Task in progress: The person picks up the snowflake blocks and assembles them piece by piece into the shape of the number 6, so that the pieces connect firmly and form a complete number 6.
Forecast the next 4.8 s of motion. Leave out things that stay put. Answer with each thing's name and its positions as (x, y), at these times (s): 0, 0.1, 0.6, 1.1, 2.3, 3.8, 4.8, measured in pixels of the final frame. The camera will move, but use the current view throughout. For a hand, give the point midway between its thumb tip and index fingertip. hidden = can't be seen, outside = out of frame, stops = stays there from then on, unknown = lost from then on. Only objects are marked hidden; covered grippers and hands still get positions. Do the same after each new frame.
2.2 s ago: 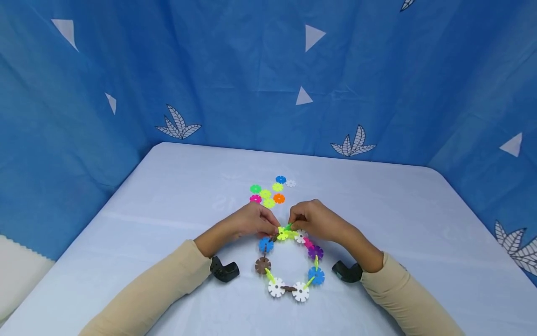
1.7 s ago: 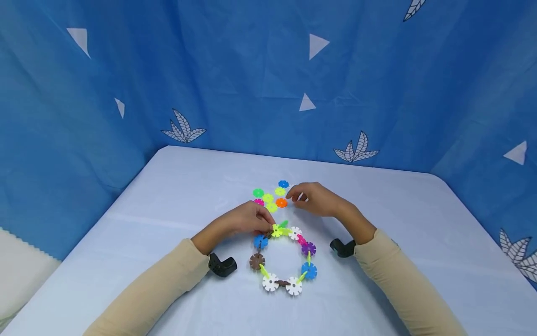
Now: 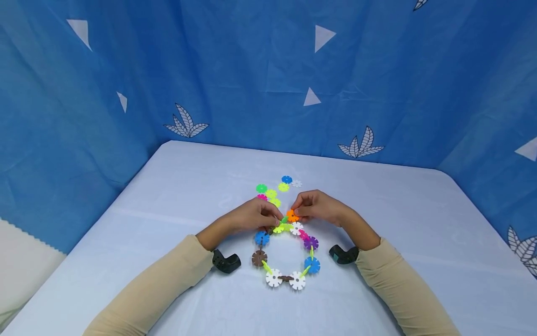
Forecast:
orange snowflake block: (293, 216) (293, 216) (291, 217) (291, 217) (287, 218) (280, 225) (278, 224)
white snowflake block: (297, 183) (297, 183) (297, 183) (297, 183) (296, 212) (284, 215) (282, 215)
neon yellow snowflake block: (275, 203) (275, 203) (275, 203) (275, 203) (275, 203) (275, 203) (289, 208)
right hand: (294, 214) (294, 214) (292, 215) (296, 185) (294, 216) (284, 213) (291, 206)

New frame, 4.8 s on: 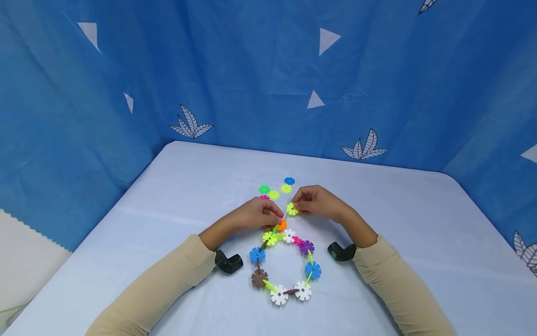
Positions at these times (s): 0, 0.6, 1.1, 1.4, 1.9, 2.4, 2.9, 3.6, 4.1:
neon yellow snowflake block: (286, 189) (286, 189) (286, 189) (286, 189) (298, 198) (301, 209) (297, 208) (295, 208) (293, 209)
left hand: (281, 222) (282, 222) (282, 220) (282, 216) stops
right hand: (294, 208) (290, 209) (289, 205) (292, 192) (297, 201) (301, 209) (300, 210) (298, 210) (295, 212)

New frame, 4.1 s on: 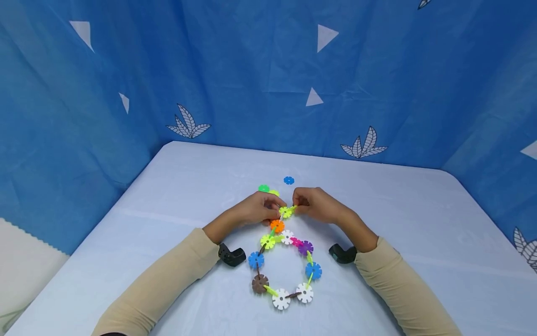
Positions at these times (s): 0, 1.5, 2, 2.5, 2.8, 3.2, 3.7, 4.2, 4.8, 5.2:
blue snowflake block: (289, 180) (303, 207) (299, 209) (296, 211) (295, 211) (292, 208) stops
neon yellow snowflake block: (274, 193) (274, 193) (274, 193) (274, 193) (274, 193) (274, 193) (283, 198) (305, 204) (299, 208) (299, 207)
right hand: (295, 211) (303, 204) (298, 206) (296, 208) (295, 208) (290, 194) (285, 200) (309, 207) (304, 212) (302, 212)

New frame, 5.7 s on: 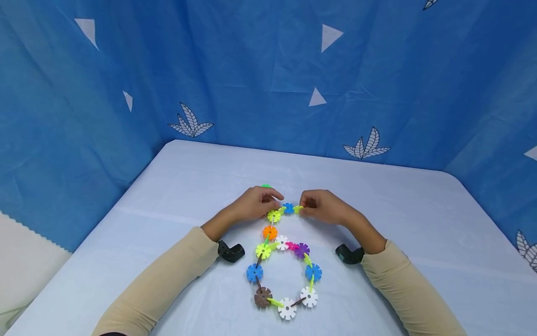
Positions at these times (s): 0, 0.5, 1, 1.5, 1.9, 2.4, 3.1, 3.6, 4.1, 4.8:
pink snowflake block: hidden hidden hidden hidden (268, 199) (268, 199) (304, 202) (330, 214) (306, 213) (302, 215)
left hand: (280, 204) (279, 207) (278, 208) (278, 209) (272, 211) (270, 215) (270, 214) (271, 210) (277, 207) (278, 209)
right hand: (301, 214) (297, 217) (296, 218) (294, 218) (297, 211) (266, 199) (301, 207) (330, 216) (309, 211) (304, 212)

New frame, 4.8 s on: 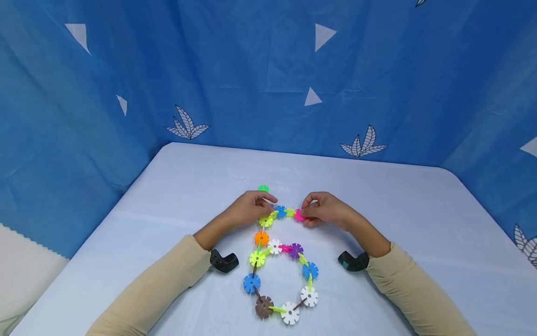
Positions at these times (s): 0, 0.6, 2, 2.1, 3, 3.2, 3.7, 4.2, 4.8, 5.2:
green snowflake block: (263, 189) (263, 189) (285, 194) (295, 196) (306, 215) stops
left hand: (274, 209) (274, 212) (272, 211) (272, 211) (272, 211) (272, 211) (273, 211) (274, 213) (266, 222) (257, 234)
right hand: (301, 212) (297, 215) (284, 198) (294, 200) (310, 218) (310, 219) (309, 222) (308, 221) (310, 219) (311, 224)

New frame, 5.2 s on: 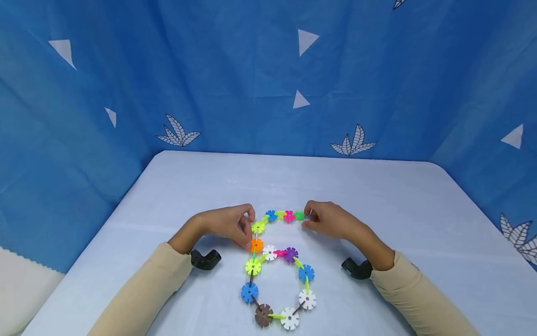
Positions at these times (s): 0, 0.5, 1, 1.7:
left hand: (250, 238) (257, 239) (251, 246) (287, 261)

